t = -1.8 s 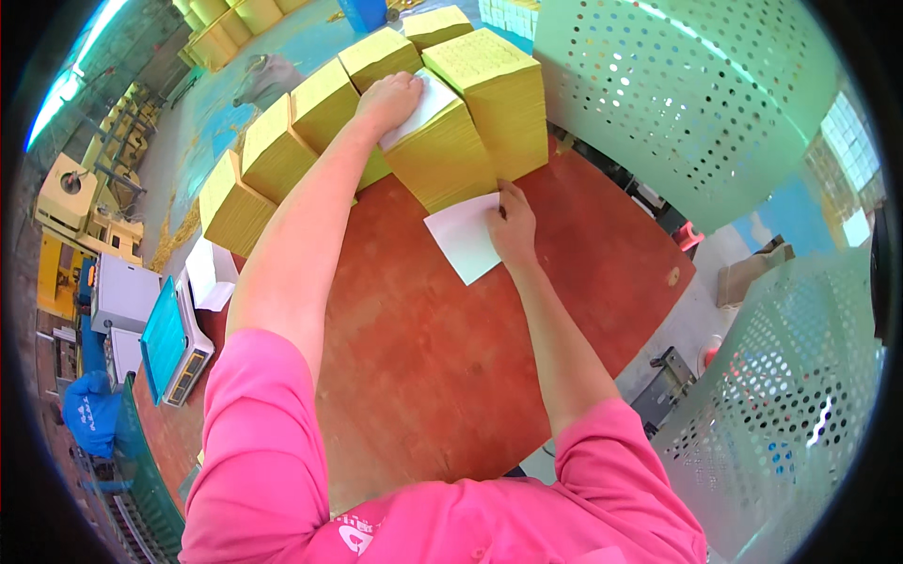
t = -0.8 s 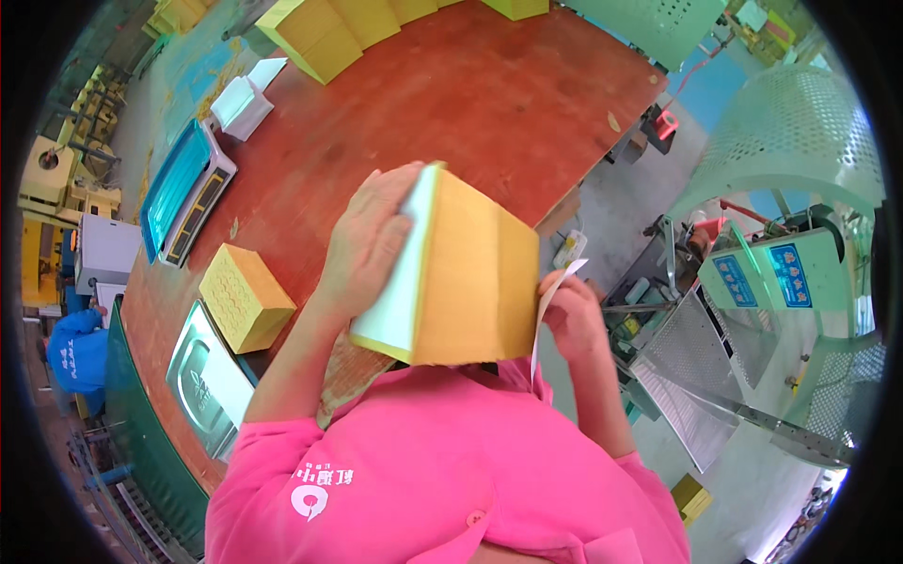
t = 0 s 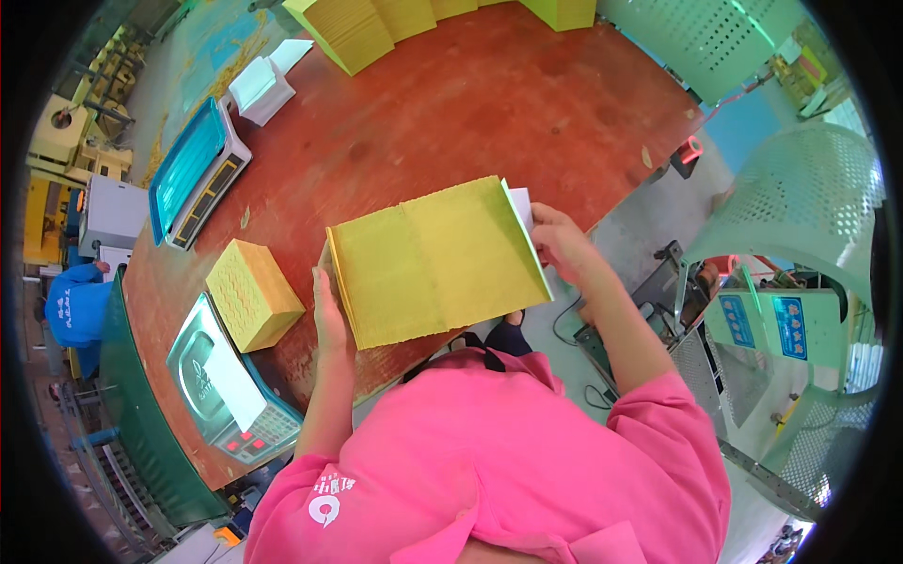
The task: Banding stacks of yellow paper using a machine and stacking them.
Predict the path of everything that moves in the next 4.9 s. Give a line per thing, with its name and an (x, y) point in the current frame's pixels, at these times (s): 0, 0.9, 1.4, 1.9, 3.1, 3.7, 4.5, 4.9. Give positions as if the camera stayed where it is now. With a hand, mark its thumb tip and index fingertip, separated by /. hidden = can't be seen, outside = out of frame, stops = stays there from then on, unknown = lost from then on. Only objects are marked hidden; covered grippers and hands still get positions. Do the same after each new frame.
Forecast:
stack of yellow paper: (437, 262) (438, 261) (439, 263) (443, 256) (674, 418) stops
white paper sheet: (523, 226) (537, 255) hidden hidden hidden hidden hidden hidden
left hand: (324, 269)/(340, 242) (339, 265)/(361, 251) (340, 265)/(365, 253) (346, 258)/(367, 250) (691, 384)/(686, 375) (712, 382)/(714, 376) (696, 386)/(690, 386) (695, 390)/(689, 392)
right hand: (533, 243)/(511, 219) (529, 232)/(510, 220) (526, 243)/(510, 220) (539, 226)/(517, 218) (698, 454)/(701, 443) (699, 453)/(703, 440) (705, 452)/(705, 440) (716, 450)/(715, 437)

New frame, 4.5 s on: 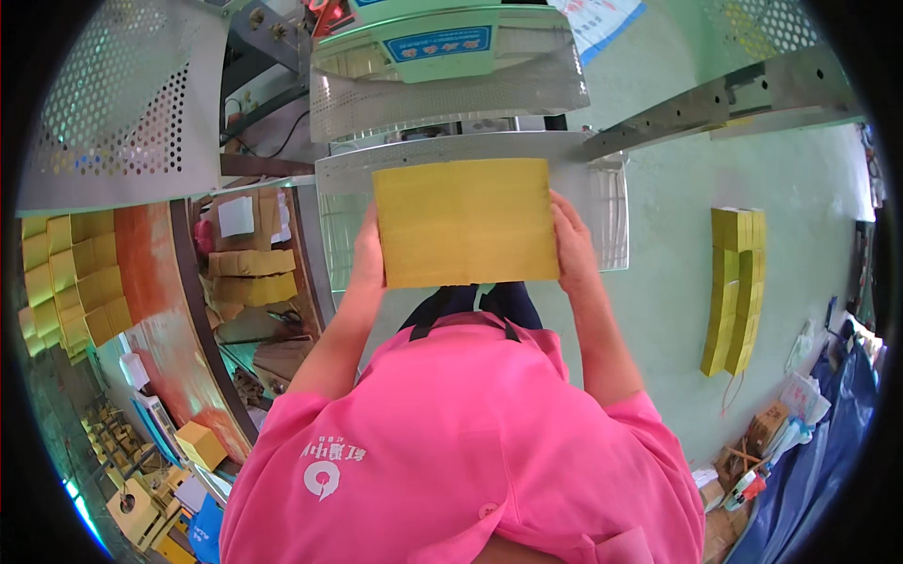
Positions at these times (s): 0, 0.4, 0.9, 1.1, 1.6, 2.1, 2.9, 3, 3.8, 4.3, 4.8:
stack of yellow paper: (466, 223) (475, 214) (479, 182) (516, 169) (545, 153) (551, 153) (542, 158) (534, 158) (489, 197) (485, 201) (496, 118)
left hand: (379, 204)/(401, 198) (387, 206)/(414, 200) (388, 207)/(414, 195) (435, 211)/(437, 187) (476, 186)/(463, 152) (480, 186)/(464, 153) (448, 172)/(452, 151) (449, 175)/(451, 157) (388, 183)/(412, 189) (393, 203)/(416, 187) (414, 117)/(433, 107)
right hand: (551, 208)/(540, 194) (560, 192)/(543, 178) (566, 188)/(549, 171) (589, 178)/(581, 157) (640, 189)/(647, 167) (522, 165)/(534, 97) (626, 215)/(634, 187) (602, 203)/(610, 172) (577, 185)/(575, 175) (570, 184)/(558, 158) (576, 106)/(560, 89)

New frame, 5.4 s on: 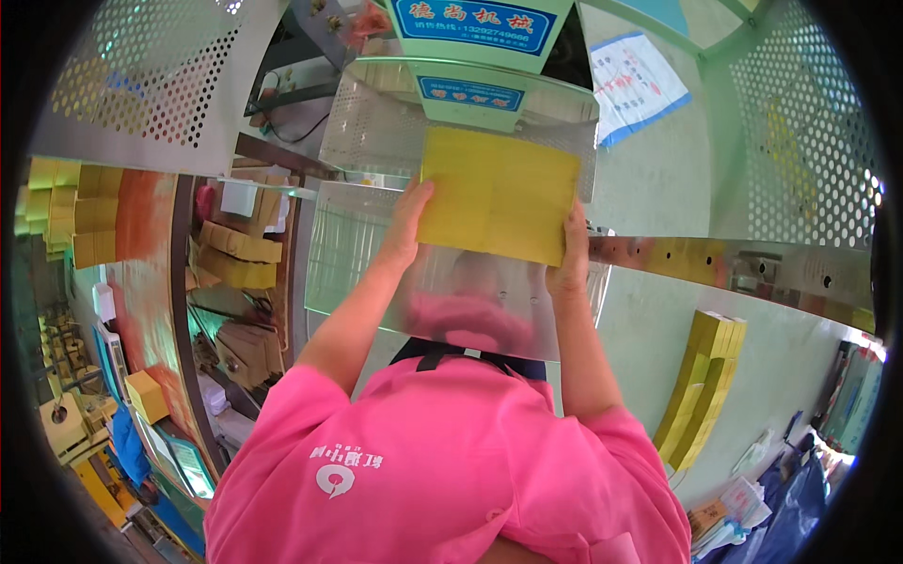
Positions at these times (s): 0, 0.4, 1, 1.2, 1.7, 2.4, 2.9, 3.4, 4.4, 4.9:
stack of yellow paper: (498, 195) (505, 195) (528, 196) (522, 198) (472, 265) (452, 253) (560, 420) (666, 473) (718, 402) (712, 381)
left hand: (431, 186)/(440, 167) (435, 180)/(450, 170) (448, 178)/(463, 166) (443, 177)/(457, 165) (376, 261)/(381, 258) (381, 218)/(397, 220) (524, 347)/(529, 347) (678, 424)/(670, 424) (719, 371)/(707, 376) (702, 365)/(694, 361)
right hand: (574, 211)/(561, 183) (577, 214)/(566, 187) (575, 213)/(565, 193) (571, 210)/(568, 190) (551, 284)/(548, 276) (521, 231)/(525, 228) (575, 402)/(574, 390) (647, 460)/(646, 453) (695, 412)/(691, 407) (692, 393)/(687, 390)

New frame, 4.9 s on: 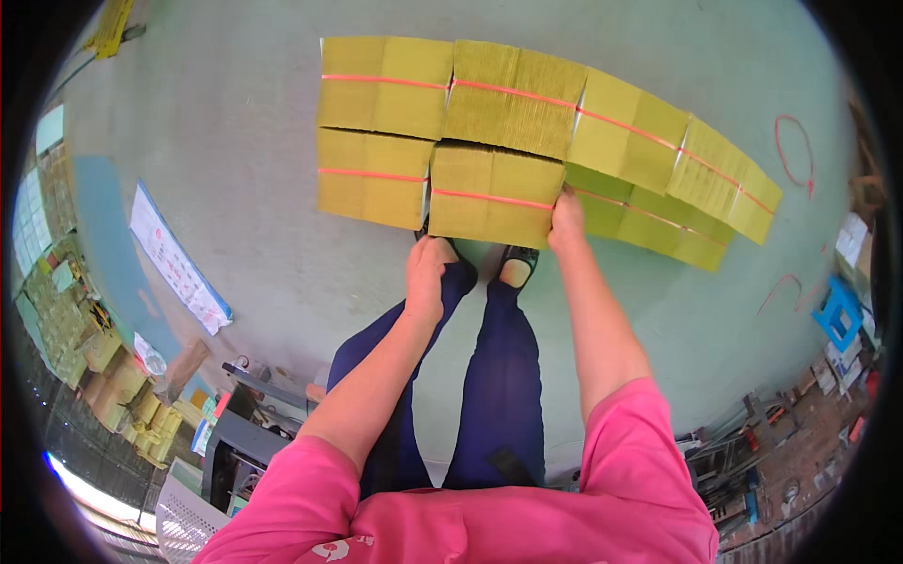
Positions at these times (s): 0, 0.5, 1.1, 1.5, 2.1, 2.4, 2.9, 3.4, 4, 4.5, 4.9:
stack of yellow paper: (494, 196) (477, 190) (476, 198) (476, 198) hidden hidden hidden hidden hidden hidden hidden
left hand: (430, 239)/(431, 234) (430, 223)/(438, 215) (368, 405)/(362, 390) (509, 483)/(511, 475) (562, 484)/(567, 479) (485, 533)/(487, 523) (443, 559)/(445, 552) outside stops
right hand: (556, 182)/(549, 175) (544, 198)/(528, 194) (499, 404)/(489, 373) (539, 368)/(536, 345) (406, 414)/(401, 401) (407, 488)/(408, 480) (382, 517)/(384, 511) (401, 551)/(404, 549) outside outside outside

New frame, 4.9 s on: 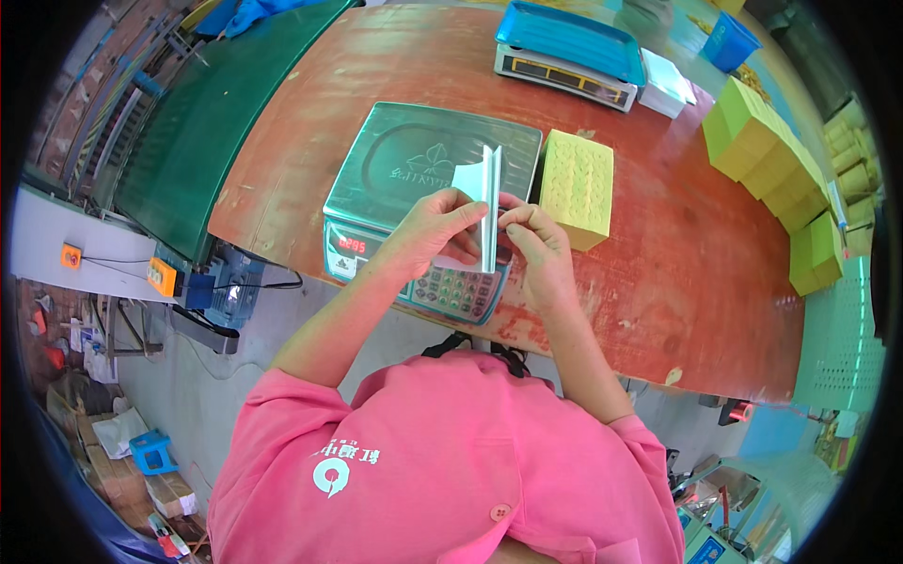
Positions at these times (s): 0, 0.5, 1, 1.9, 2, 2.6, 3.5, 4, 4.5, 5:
white paper sheet: (477, 204) (474, 208) (472, 208) (474, 212) (475, 212) (476, 218) (490, 219) (661, 299) (734, 156) (730, 85)
white paper sheet: (497, 204) (494, 208) (492, 208) (505, 220) (507, 219) (497, 212) (524, 205) (739, 294) (737, 267) (737, 275)
left hand: (484, 207)/(481, 215) (487, 204)/(483, 193) (485, 202)/(479, 195) (487, 210)/(485, 208) (488, 210)/(485, 208) (497, 200)/(488, 203) (447, 226)/(458, 189) (638, 272)/(644, 261) (724, 138)/(719, 140) (724, 69)/(721, 66)
right hand: (510, 229)/(503, 226) (506, 229)/(501, 225) (505, 229)/(500, 225) (539, 244)/(535, 226) (536, 244)/(531, 226) (508, 238)/(503, 221) (545, 226)/(554, 233) (754, 304)/(748, 322) (749, 280)/(748, 280) (748, 287)/(748, 283)

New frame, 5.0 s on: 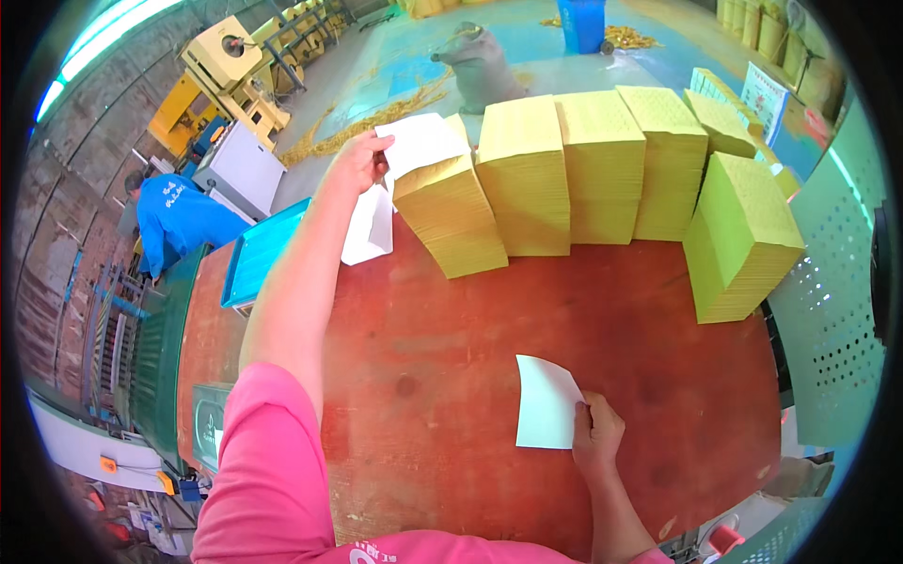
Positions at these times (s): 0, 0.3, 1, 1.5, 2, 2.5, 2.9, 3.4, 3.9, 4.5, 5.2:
stack of yellow paper: (451, 207) (451, 207) (451, 207) (451, 207) (448, 206) (444, 271) (424, 482) outside (409, 473) (419, 471) (413, 485)
white paper sheet: (420, 144) (426, 151) (425, 153) (430, 153) (426, 154) (411, 225) (390, 484) outside hidden hidden hidden
white paper sheet: (547, 403) (544, 403) (544, 404) (547, 403) (545, 405) (553, 397) (563, 485) (435, 559) (465, 554) (500, 498) (479, 518)
left hand: (395, 135)/(395, 133) (403, 144)/(406, 140) (409, 149)/(409, 142) (413, 152)/(401, 128) (444, 114)/(437, 118) (449, 179)/(448, 193) (457, 450)/(451, 436) outside (346, 471)/(355, 449) (328, 459)/(348, 446) (325, 460)/(347, 450)
right hand: (583, 405)/(579, 400) (581, 406)/(577, 399) (584, 406)/(578, 401) (582, 408)/(579, 401) (584, 409)/(579, 403) (591, 400)/(590, 402) (568, 500)/(562, 490) (444, 563)/(440, 552) outside/(482, 550) (498, 512)/(507, 482) (478, 522)/(479, 500)

